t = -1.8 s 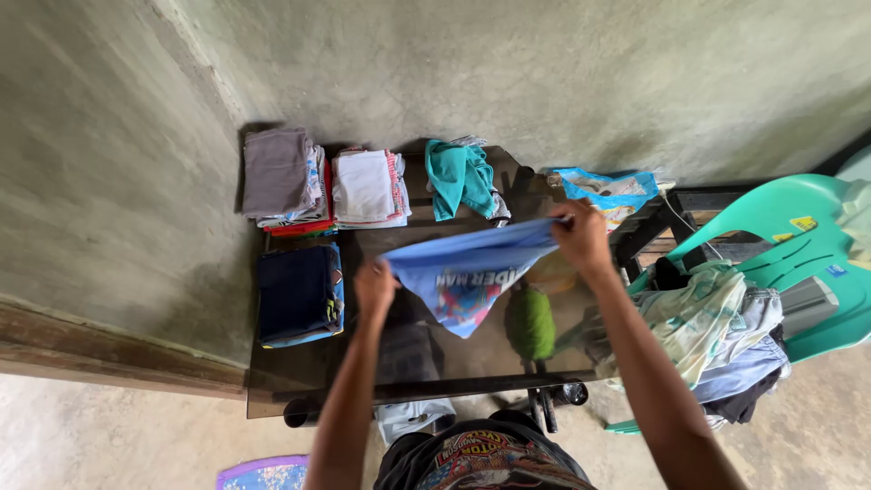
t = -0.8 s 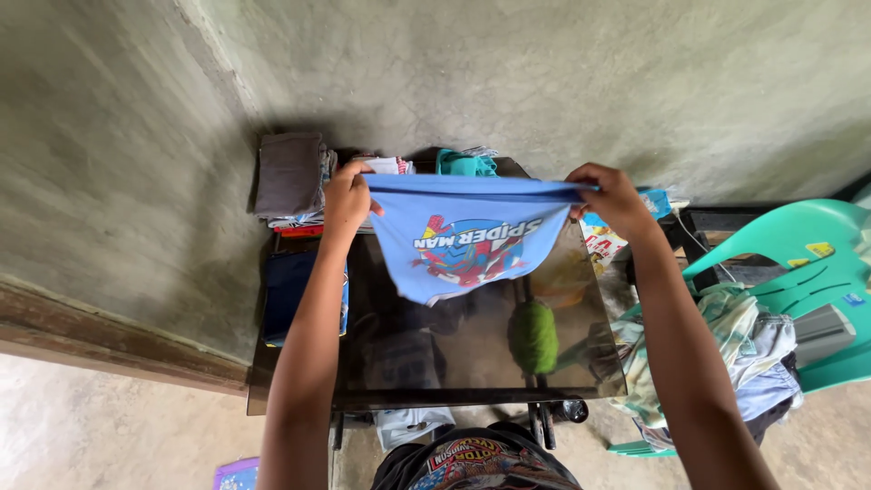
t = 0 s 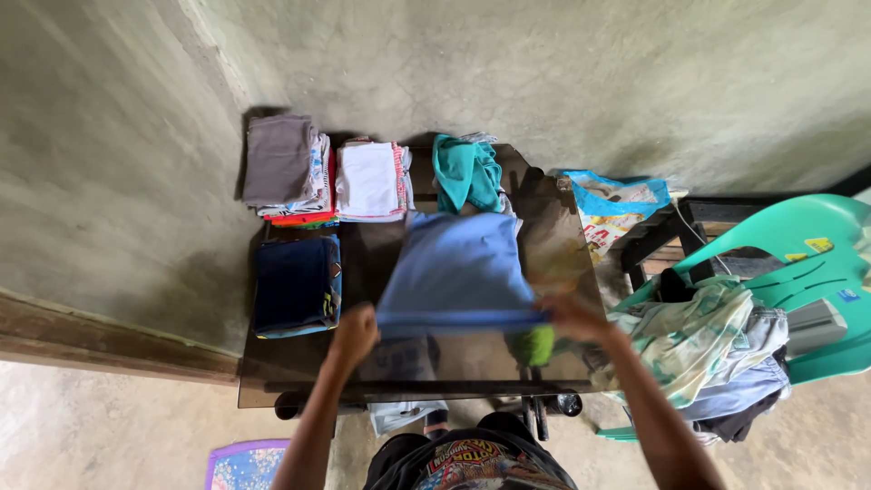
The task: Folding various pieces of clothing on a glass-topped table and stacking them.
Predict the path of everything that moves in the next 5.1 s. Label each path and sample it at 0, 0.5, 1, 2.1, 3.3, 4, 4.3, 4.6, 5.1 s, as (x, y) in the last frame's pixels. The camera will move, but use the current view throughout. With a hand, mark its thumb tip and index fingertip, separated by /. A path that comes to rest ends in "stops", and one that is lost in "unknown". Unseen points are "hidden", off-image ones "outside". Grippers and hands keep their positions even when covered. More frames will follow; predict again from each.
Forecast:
blue Spider-Man sleeveless shirt: (460, 272) (451, 327) (450, 343) (463, 349) (485, 276) (481, 256) (461, 329) (460, 341) (456, 342)
left hand: (374, 317)/(373, 323) (392, 346)/(384, 346) (391, 305)/(387, 296) (405, 307)/(400, 309) (376, 222)/(352, 198) (392, 260)/(382, 245) (394, 362)/(391, 346) (399, 385)/(394, 373) (408, 323)/(394, 312)
right hand: (542, 319)/(528, 308) (517, 338)/(511, 324) (504, 312)/(507, 292) (523, 311)/(520, 309) (604, 227)/(614, 215) (592, 240)/(588, 242) (541, 350)/(542, 333) (536, 370)/(539, 343) (506, 311)/(508, 293)

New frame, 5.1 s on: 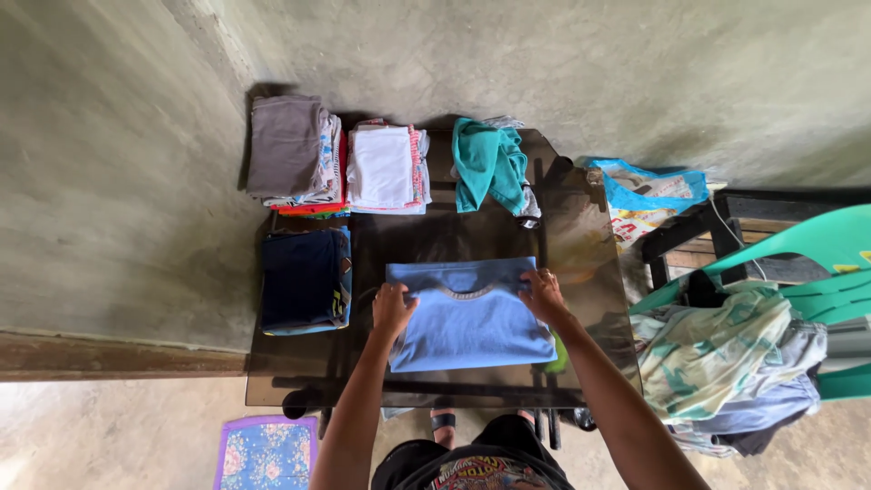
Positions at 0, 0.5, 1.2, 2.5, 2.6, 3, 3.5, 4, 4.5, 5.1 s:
blue Spider-Man sleeveless shirt: (467, 318) (469, 306) (477, 286) (486, 294) (492, 298) (504, 301) (505, 301) (512, 303) (514, 308) (509, 320)
left hand: (419, 298)/(406, 286) (417, 284)/(410, 279) (431, 251)/(424, 236) (436, 309)/(432, 293) (448, 309)/(437, 286) (507, 316)/(491, 276) (536, 335)/(515, 290) (529, 356)/(513, 310) (473, 351)/(471, 326) (468, 348)/(454, 320)
right hand: (519, 290)/(522, 273) (524, 270)/(530, 264) (534, 254)/(542, 250) (470, 341)/(468, 307) (479, 337)/(478, 306) (519, 302)/(511, 284) (513, 289)/(521, 258) (525, 294)/(532, 255) (525, 334)/(514, 302) (528, 334)/(529, 298)

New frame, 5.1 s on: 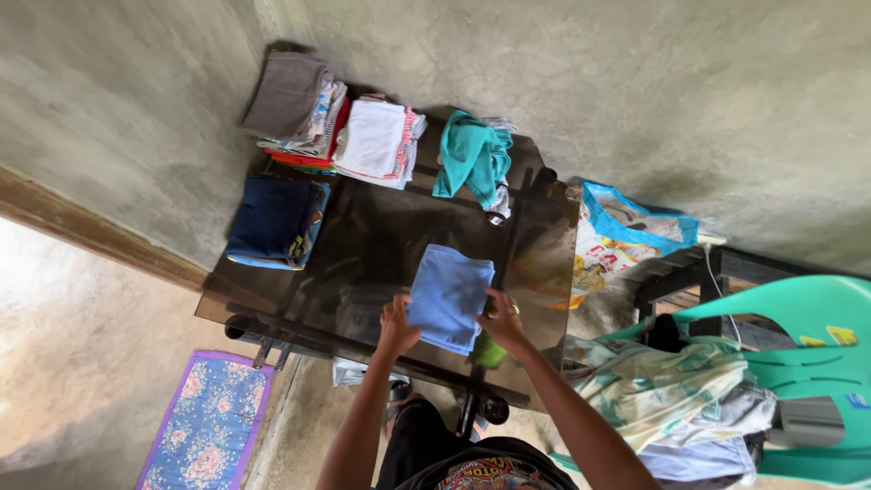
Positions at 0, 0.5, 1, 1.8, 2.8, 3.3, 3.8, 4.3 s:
blue Spider-Man sleeveless shirt: (450, 298) (429, 291) (307, 201) (271, 197) (272, 197) (278, 206) stops
gray tank top with black trim: (501, 203) (501, 203) (501, 203) (501, 203) (501, 203) (501, 203) (518, 154) (531, 214)
left hand: (415, 323)/(407, 293) (406, 297)/(409, 295) (282, 227)/(288, 211) (262, 230)/(257, 210) (322, 260)/(298, 213) (367, 279)/(361, 236) (413, 295)/(413, 262) (499, 253)/(475, 205)
right hand: (473, 322)/(482, 289) (451, 305)/(455, 276) (343, 218)/(345, 174) (294, 213)/(301, 183) (362, 239)/(376, 206) (490, 237)/(498, 213) (519, 176)/(523, 167) (553, 139)/(557, 120)

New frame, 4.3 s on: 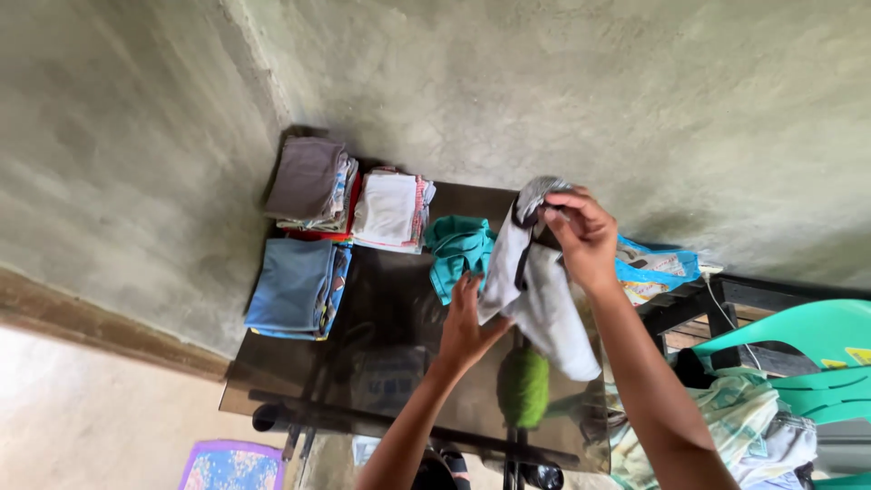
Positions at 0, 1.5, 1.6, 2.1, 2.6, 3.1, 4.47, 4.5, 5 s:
gray tank top with black trim: (536, 283) (486, 360) (484, 358) (488, 357) (484, 335) (511, 315) (471, 343) (468, 339) (501, 382)
left hand: (507, 318)/(479, 275) (479, 317)/(472, 314) (477, 314)/(471, 307) (478, 314)/(480, 313) (467, 292)/(464, 292) (451, 301)/(458, 301) (433, 308)/(455, 311) (424, 307)/(446, 310) (462, 351)/(477, 359)
right hand: (547, 215)/(549, 199) (474, 336)/(479, 325) (477, 331)/(482, 321) (486, 312)/(482, 313) (509, 292)/(510, 291) (581, 282)/(594, 271) (534, 325)/(536, 315) (537, 323)/(538, 313) (547, 306)/(554, 297)

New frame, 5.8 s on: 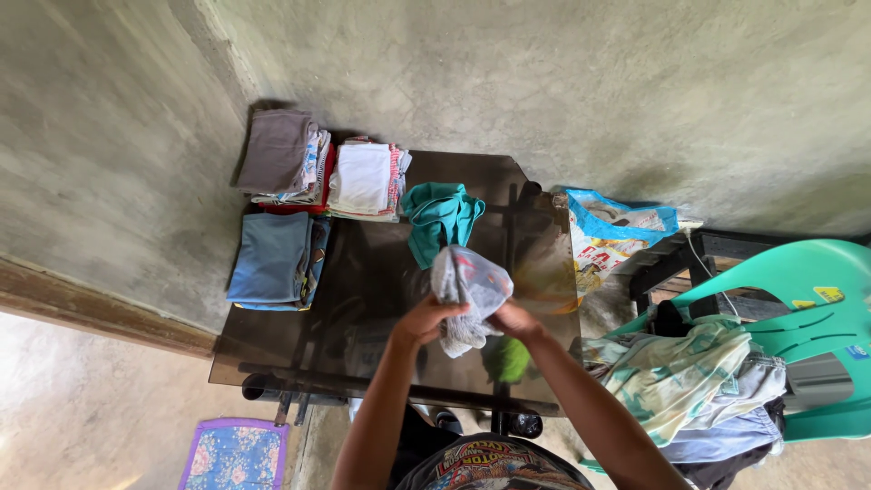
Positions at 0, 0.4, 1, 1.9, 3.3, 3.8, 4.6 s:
gray tank top with black trim: (470, 295) (460, 286) (450, 298) (488, 248) (500, 130) (485, 278) (481, 316)
left hand: (468, 306)/(471, 282) (386, 280)/(396, 275) (454, 257)/(469, 253) (402, 243)/(400, 227) (387, 85)/(386, 75) (400, 330)/(400, 317) (425, 314)/(428, 295)
right hand: (472, 298)/(461, 285) (567, 248)/(569, 242) (476, 296)/(477, 256) (594, 203)/(586, 203) (675, 69)/(687, 72) (593, 337)/(590, 324) (522, 298)/(525, 277)

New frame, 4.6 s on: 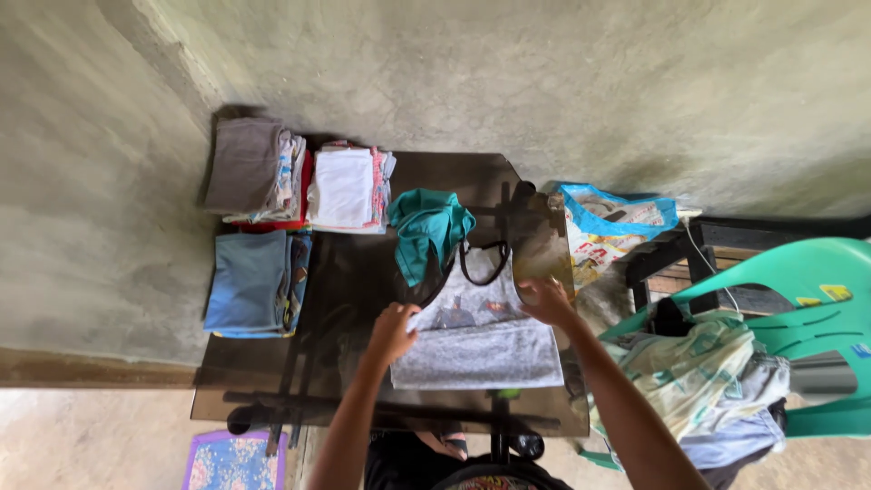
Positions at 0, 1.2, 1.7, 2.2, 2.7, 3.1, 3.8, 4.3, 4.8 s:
gray tank top with black trim: (476, 327) (474, 335) (485, 332) (491, 325) (489, 323) (484, 334) (484, 347) (482, 308) (484, 310)
left hand: (416, 328)/(419, 308) (453, 313)/(456, 299) (455, 314)/(458, 299) (455, 313)/(458, 296) (449, 317)/(451, 303) (422, 355)/(418, 342) (412, 368)/(412, 351) (419, 305)/(405, 277) (423, 363)/(421, 342)
right hand: (518, 304)/(521, 281) (462, 243)/(456, 245) (503, 246)/(518, 247) (518, 237)/(518, 232) (508, 253)/(521, 242) (529, 328)/(540, 316) (556, 366)/(560, 361) (541, 303)/(569, 271) (542, 369)/(543, 350)

